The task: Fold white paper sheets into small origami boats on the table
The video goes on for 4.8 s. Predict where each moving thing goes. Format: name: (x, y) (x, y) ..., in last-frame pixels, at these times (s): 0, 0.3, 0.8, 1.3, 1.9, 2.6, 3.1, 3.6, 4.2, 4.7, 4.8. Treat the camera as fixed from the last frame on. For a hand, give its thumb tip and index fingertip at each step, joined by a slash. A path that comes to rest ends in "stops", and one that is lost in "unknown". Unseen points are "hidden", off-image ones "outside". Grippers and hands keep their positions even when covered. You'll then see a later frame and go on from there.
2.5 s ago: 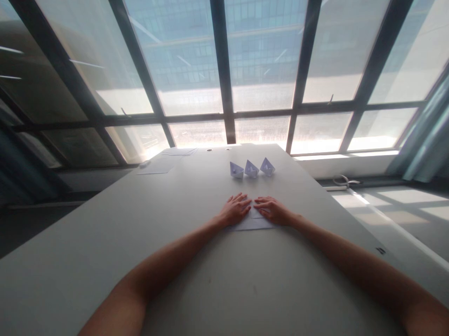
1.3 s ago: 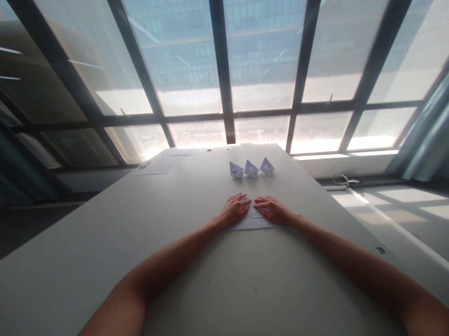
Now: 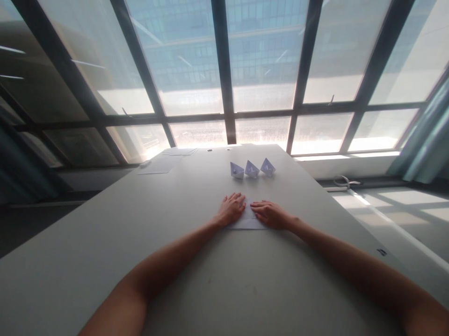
left hand: (245, 203)/(246, 196) (242, 199)/(238, 188) (243, 197)/(237, 178) (254, 209)/(261, 206) (245, 199)/(248, 196) (247, 208)/(257, 203) (255, 214)/(261, 206) (251, 211)/(257, 211) (253, 212)/(259, 209) stops
right hand: (257, 215)/(248, 212) (259, 211)/(251, 208) (260, 210)/(253, 206) (260, 209)/(253, 205) (260, 209)/(254, 205) (260, 209)/(253, 206) (260, 210)/(253, 205) (260, 209)/(253, 206) (260, 208)/(255, 207) (260, 206)/(258, 200) (261, 206)/(259, 199)

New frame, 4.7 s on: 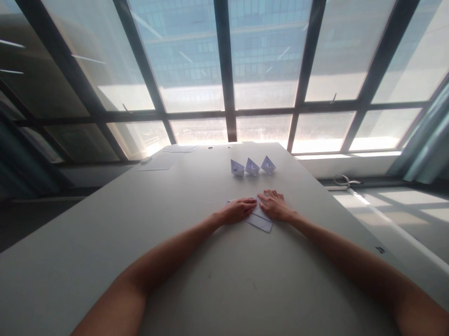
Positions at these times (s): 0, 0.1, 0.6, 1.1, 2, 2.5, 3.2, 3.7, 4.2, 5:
white paper sheet: (256, 213) (256, 212) (257, 213) (253, 212) (257, 211) (254, 206) (253, 204) stops
left hand: (253, 210)/(260, 207) (252, 210)/(260, 206) (257, 218)/(258, 200) (247, 211)/(248, 196) (258, 221)/(257, 202) (258, 217)/(259, 200) (256, 215)/(258, 201) (246, 201)/(250, 198) (252, 208)/(258, 201) (248, 204)/(240, 193)
right hand: (260, 203)/(258, 197) (260, 203)/(259, 196) (260, 204)/(258, 196) (260, 204)/(258, 195) (261, 204)/(253, 201) (259, 205)/(253, 201) (259, 212)/(253, 205) (260, 202)/(258, 204) (259, 204)/(252, 202) (258, 204)/(259, 195)

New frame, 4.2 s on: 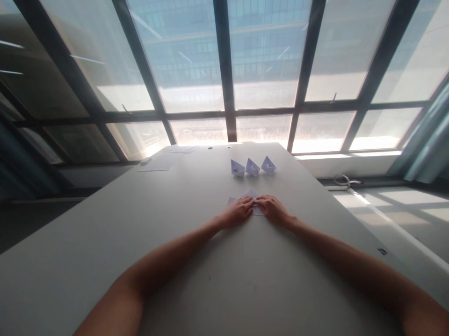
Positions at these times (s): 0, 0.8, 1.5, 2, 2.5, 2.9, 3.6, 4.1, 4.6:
white paper sheet: (254, 203) (252, 202) (254, 202) (253, 201) (254, 201) (252, 194) (252, 199) stops
left hand: (253, 209)/(258, 202) (249, 205)/(240, 194) (250, 208)/(253, 199) (251, 211)/(254, 198) (250, 206)/(252, 202) (239, 197)/(247, 194) (257, 213)/(258, 199) stops
right hand: (259, 205)/(253, 202) (259, 205)/(259, 195) (259, 207)/(259, 195) (256, 211)/(255, 196) (260, 205)/(254, 202) (267, 197)/(257, 193) (257, 211)/(252, 198) (254, 210)/(251, 199) unknown

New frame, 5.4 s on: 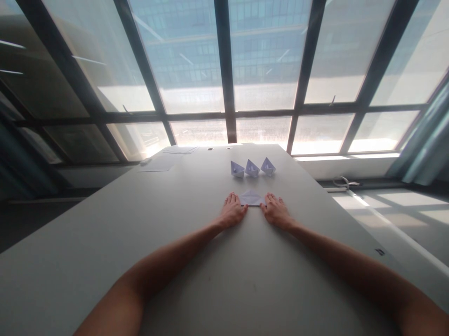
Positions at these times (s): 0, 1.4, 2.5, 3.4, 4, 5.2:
left hand: (247, 205)/(238, 196) (247, 206)/(245, 193) (245, 200)/(244, 200) (241, 197)/(237, 190) (242, 197)/(243, 197) (238, 194)/(241, 195)
right hand: (262, 205)/(263, 197) (258, 208)/(261, 197) (265, 197)/(265, 199) (267, 195)/(267, 197) stops

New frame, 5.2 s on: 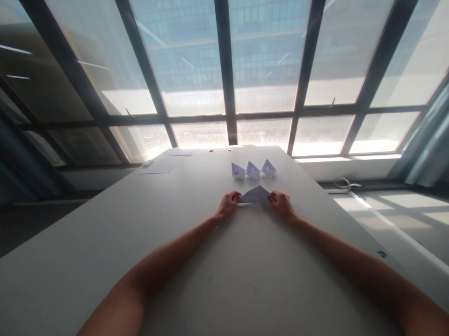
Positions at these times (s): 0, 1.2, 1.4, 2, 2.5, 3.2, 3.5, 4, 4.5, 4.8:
white paper sheet: (256, 196) (256, 197) (257, 198) (252, 190) (250, 190) (249, 187) (249, 188) (251, 189) stops
right hand: (268, 196)/(268, 198) (267, 197)/(267, 199) (266, 197)/(266, 200) (271, 191)/(268, 188) (271, 193)/(271, 194) (271, 191)/(269, 189) (269, 194)/(267, 189) (270, 193)/(267, 192) (270, 192)/(268, 192) (272, 190)/(271, 194)

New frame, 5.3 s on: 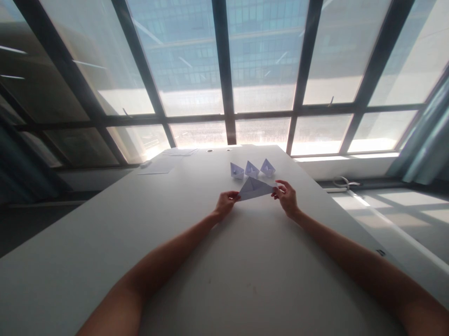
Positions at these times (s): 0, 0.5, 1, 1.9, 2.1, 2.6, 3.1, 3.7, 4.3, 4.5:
white paper sheet: (254, 189) (254, 189) (255, 190) (258, 207) (257, 207) (254, 213) (255, 212) (256, 212) (255, 217) (254, 219)
left hand: (242, 197)/(243, 195) (242, 196)/(243, 195) (244, 197)/(244, 192) (248, 214)/(259, 208) (249, 217)/(261, 210) (253, 220)/(262, 210) (255, 220)/(256, 203) (256, 220)/(262, 207) (256, 221)/(263, 207) (254, 217)/(263, 207)
right hand: (274, 187)/(276, 183) (271, 189)/(270, 186) (273, 189)/(272, 186) (273, 198)/(273, 196) (270, 200)/(270, 202) (260, 207)/(254, 203) (261, 205)/(259, 197) (263, 204)/(262, 195) (261, 210)/(257, 198) (256, 218)/(255, 199)

